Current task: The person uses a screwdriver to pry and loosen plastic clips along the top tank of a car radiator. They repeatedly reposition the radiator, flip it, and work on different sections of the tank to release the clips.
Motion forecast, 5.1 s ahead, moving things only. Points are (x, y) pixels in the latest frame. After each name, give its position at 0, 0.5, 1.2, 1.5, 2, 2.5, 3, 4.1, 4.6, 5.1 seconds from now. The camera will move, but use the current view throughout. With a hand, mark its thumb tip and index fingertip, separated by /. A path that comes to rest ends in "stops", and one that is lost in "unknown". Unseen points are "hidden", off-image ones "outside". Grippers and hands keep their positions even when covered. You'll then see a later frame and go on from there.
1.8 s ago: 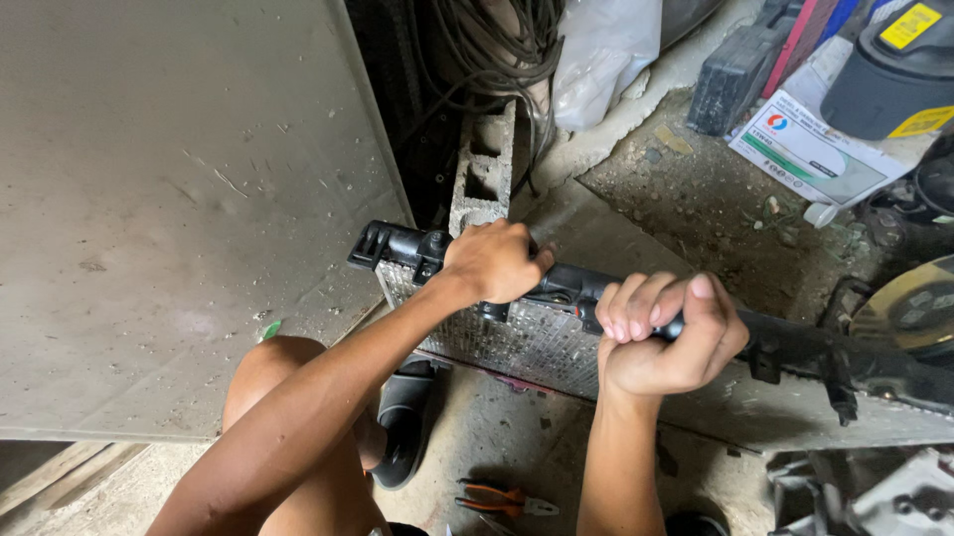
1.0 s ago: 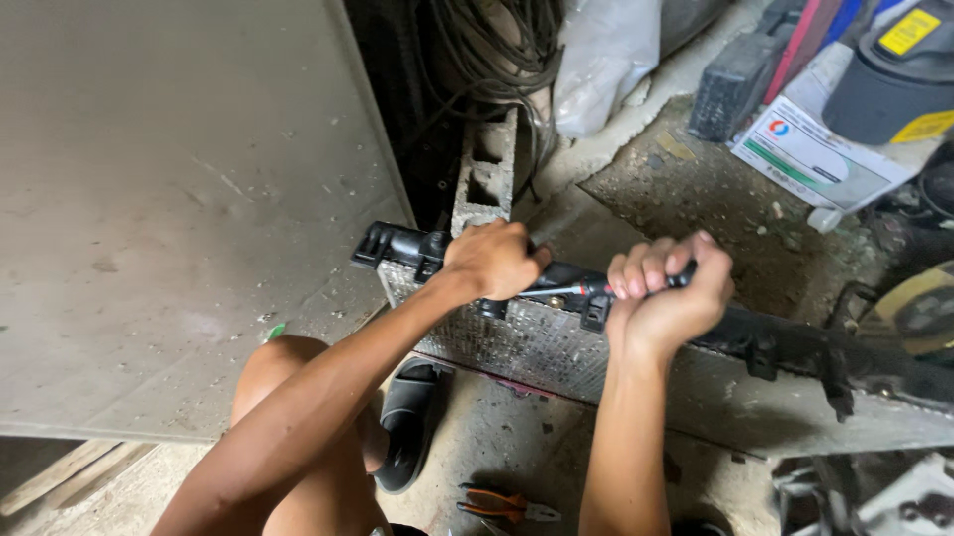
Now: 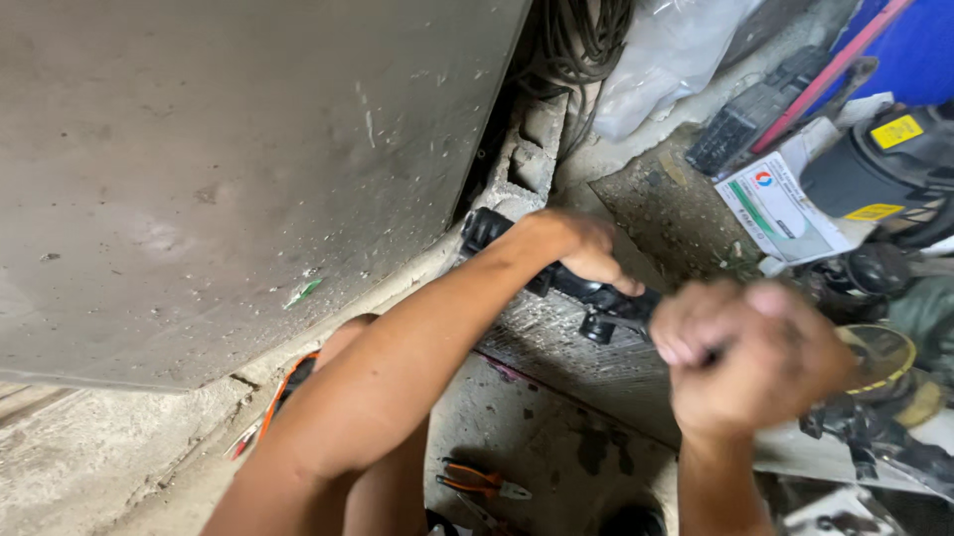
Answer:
car radiator with black plastic tank: (626, 365) (647, 372) (663, 384) (658, 386) (669, 388) (656, 379) (654, 381) (660, 379) (664, 386) (634, 364)
black and red screwdriver: (678, 339) (498, 332) (479, 305) (534, 240) (590, 259) (492, 333) (528, 268) (479, 368) (592, 285) (622, 454)
left hand: (631, 292)/(598, 268) (647, 272)/(612, 254) (608, 289)/(552, 270) (602, 249)/(566, 258) (611, 239)/(586, 248) (621, 282)/(577, 256) (621, 241)/(605, 252) (627, 284)/(579, 251) (595, 283)/(584, 271) (615, 268)/(572, 243)
right hand: (763, 303)/(709, 347) (469, 294)/(487, 308) (455, 277)/(476, 300) (515, 208)/(517, 231) (564, 221)/(558, 255) (472, 305)/(483, 320) (517, 244)/(512, 269) (458, 340)/(472, 342) (572, 251)/(561, 277) (533, 450)/(562, 450)

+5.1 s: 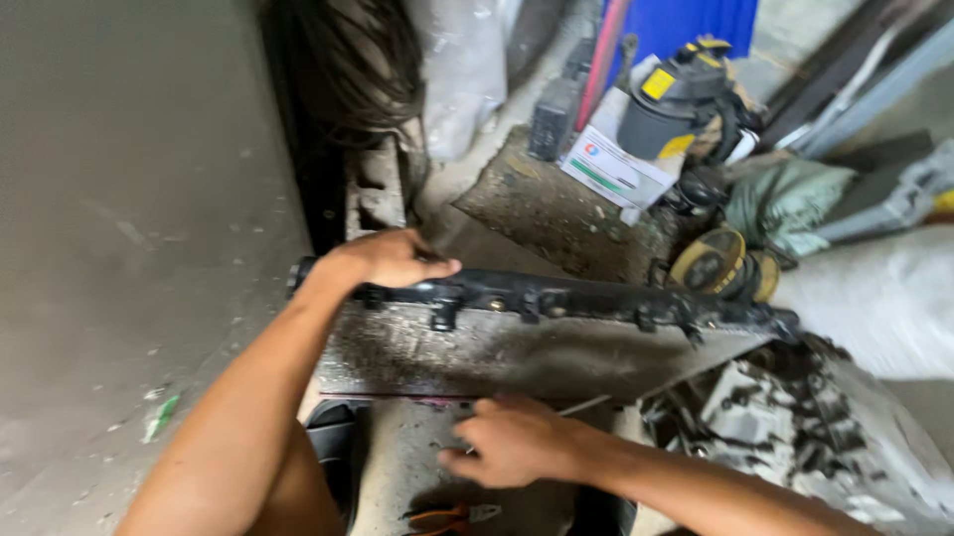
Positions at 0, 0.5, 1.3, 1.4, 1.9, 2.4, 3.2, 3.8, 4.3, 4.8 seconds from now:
car radiator with black plastic tank: (514, 345) (524, 338) (512, 315) (517, 318) (517, 321) (515, 328) (516, 334) (521, 338) stops
black and red screwdriver: (529, 429) (578, 452) (590, 433) (593, 410) (641, 300) (540, 250) (513, 185) (520, 176) (543, 180) (654, 292)
left hand: (459, 270)/(426, 263) (487, 241)/(438, 251) (481, 206)/(437, 207) (490, 215)/(442, 229) (512, 227)/(470, 244) (491, 245)/(462, 255) (508, 258)/(455, 283) (530, 278)/(461, 261) (529, 280)/(466, 261) (574, 263)/(497, 300)
right hand: (449, 463)/(481, 450) (551, 488)/(521, 433) (542, 421)/(563, 402) (550, 380)/(568, 382) (606, 277)/(622, 284) (514, 246)/(534, 242) (482, 177)/(499, 199) (507, 151)/(500, 183) (530, 153)/(521, 192) (753, 252)/(709, 269)

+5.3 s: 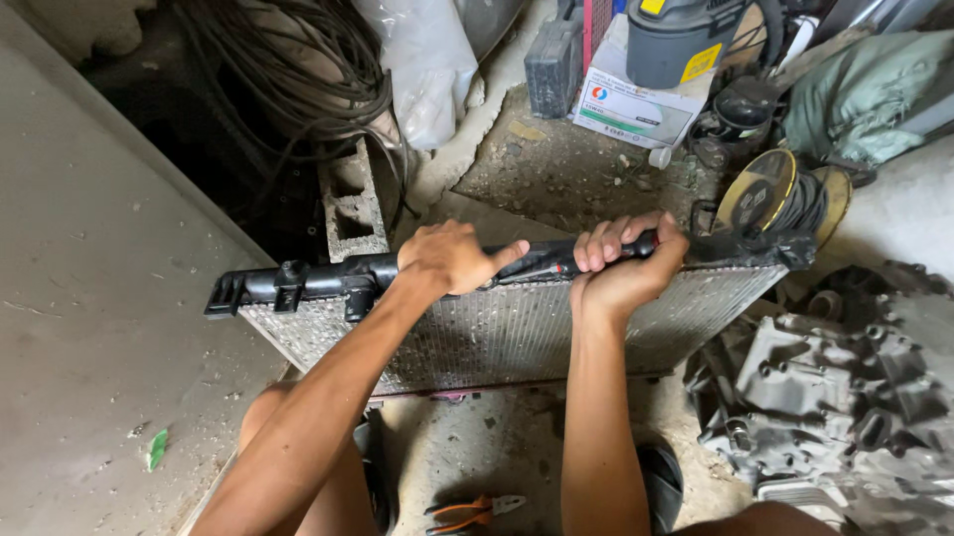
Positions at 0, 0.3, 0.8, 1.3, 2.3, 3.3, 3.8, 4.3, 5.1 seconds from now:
car radiator with black plastic tank: (507, 325) (507, 326) (504, 325) (507, 326) (510, 329) (492, 317) (504, 322) (491, 318) (485, 327)
black and red screwdriver: (581, 264) (584, 262) (583, 259) (577, 250) (574, 245) (548, 174) (646, 371) (623, 371) (649, 375)
left hand: (531, 247)/(468, 252) (529, 249)/(467, 264) (530, 246)/(472, 274) (531, 249)/(468, 253) (532, 254)/(469, 260) (527, 229)/(476, 226) (518, 236)/(473, 262) (509, 231)/(456, 243) (513, 247)/(467, 272)
right hand: (676, 217)/(637, 242) (684, 218)/(645, 238) (680, 210)/(645, 228) (665, 186)/(637, 217) (646, 173)/(628, 214) (500, 168)/(513, 193) (595, 396)/(599, 386) (569, 382)/(574, 373) (590, 382)/(596, 376)

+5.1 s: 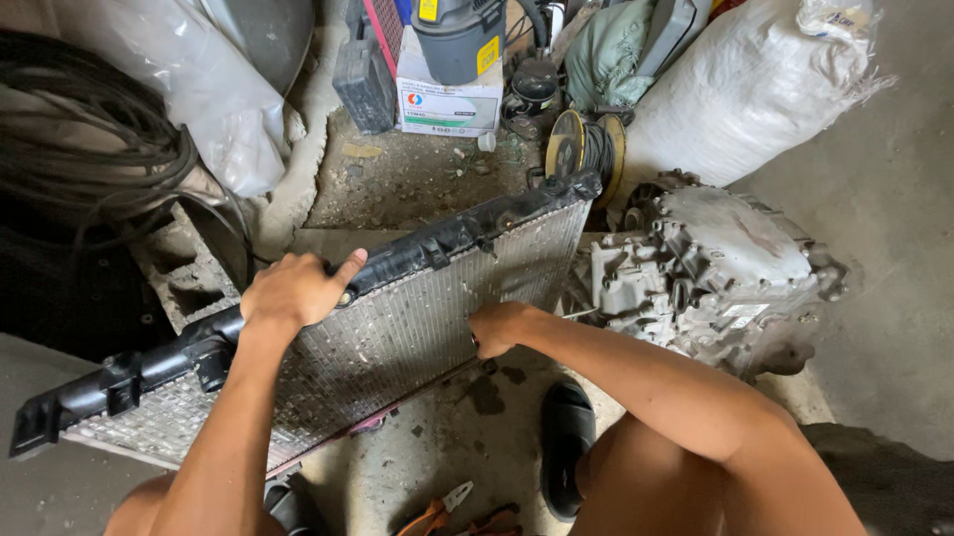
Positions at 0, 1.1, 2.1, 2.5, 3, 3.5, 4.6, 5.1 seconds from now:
car radiator with black plastic tank: (365, 339) (362, 342) (375, 331) (378, 330) (378, 337) (379, 349) (350, 353) (351, 353)
black and red screwdriver: (529, 326) (536, 331) (606, 217) (608, 231) (651, 241) (631, 170) (463, 261) (461, 268)
left hand: (362, 256)/(331, 296) (381, 268)/(323, 282) (378, 258)/(321, 262) (386, 272)/(331, 267) (341, 317)/(348, 262) (404, 279)/(357, 280) (460, 252)/(452, 249) (451, 255)/(445, 254)
right hand: (485, 352)/(489, 345) (489, 357)/(495, 345) (582, 178)/(586, 191) (575, 183)/(587, 194) (620, 176)/(626, 200) (642, 115)/(631, 154) (439, 246)/(450, 263) (439, 251)/(447, 263)

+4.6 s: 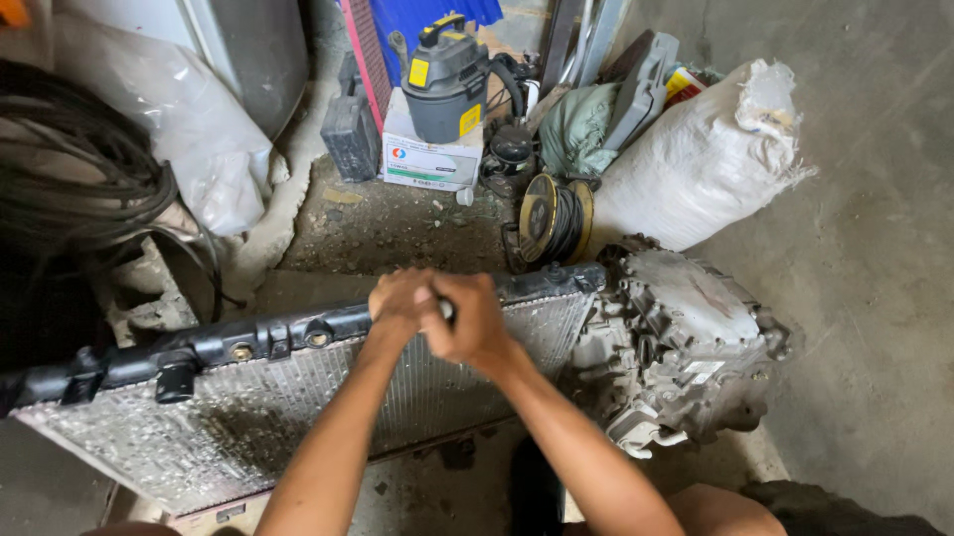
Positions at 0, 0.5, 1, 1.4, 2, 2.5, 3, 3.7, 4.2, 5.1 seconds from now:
black and red screwdriver: (446, 310) (444, 316) (448, 315) (453, 301) (492, 244) (492, 258) (488, 259) (486, 274) (454, 254) (523, 191)
left hand: (439, 300)/(431, 297) (430, 303)/(424, 302) (426, 310)/(422, 304) (429, 317)/(421, 321) (480, 298)/(437, 310) (476, 298)/(437, 310) (466, 301)/(433, 307) (461, 297)/(437, 311) (451, 305)/(441, 314) (488, 305)/(441, 306)
right hand: (424, 294)/(433, 310) (425, 299)/(431, 311) (431, 298)/(437, 310) (440, 284)/(449, 306) (494, 210)/(487, 244) (470, 237)/(475, 273) (465, 242)/(467, 272) (462, 257)/(471, 280) (431, 243)/(440, 259) (493, 178)/(493, 211)

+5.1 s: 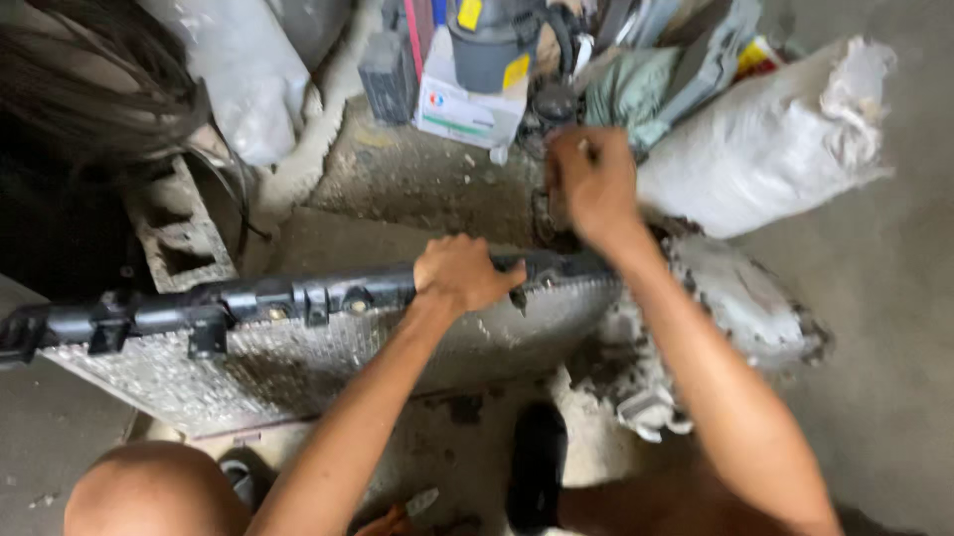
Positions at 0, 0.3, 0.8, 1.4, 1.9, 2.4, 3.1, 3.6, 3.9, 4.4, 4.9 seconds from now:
car radiator with black plastic tank: (343, 350) (342, 352) (349, 347) (347, 348) (345, 350) (332, 342) (384, 345) (393, 341) (389, 336) (387, 340) (374, 348)
black and red screwdriver: (587, 155) (571, 254) (561, 367) (649, 203) (669, 252) (670, 263) hidden hidden hidden hidden hidden
left hand: (526, 272)/(474, 266) (520, 261)/(470, 279) (513, 257)/(463, 266) (514, 258)/(463, 261) (518, 262)/(467, 270) (506, 256)/(460, 250) (322, 320)/(347, 252) (307, 324)/(352, 253) (300, 321)/(352, 254) (305, 309)/(361, 249) (282, 327)/(345, 260)
right hand: (557, 137)/(551, 173) (545, 258)/(561, 280) (486, 397)/(505, 386) (621, 191)/(642, 203) (620, 203)/(640, 215) (609, 224)/(629, 230) (631, 232)/(662, 242) (621, 236)/(657, 266) (615, 241)/(656, 265) (622, 246)/(661, 272) (619, 244)/(649, 256)

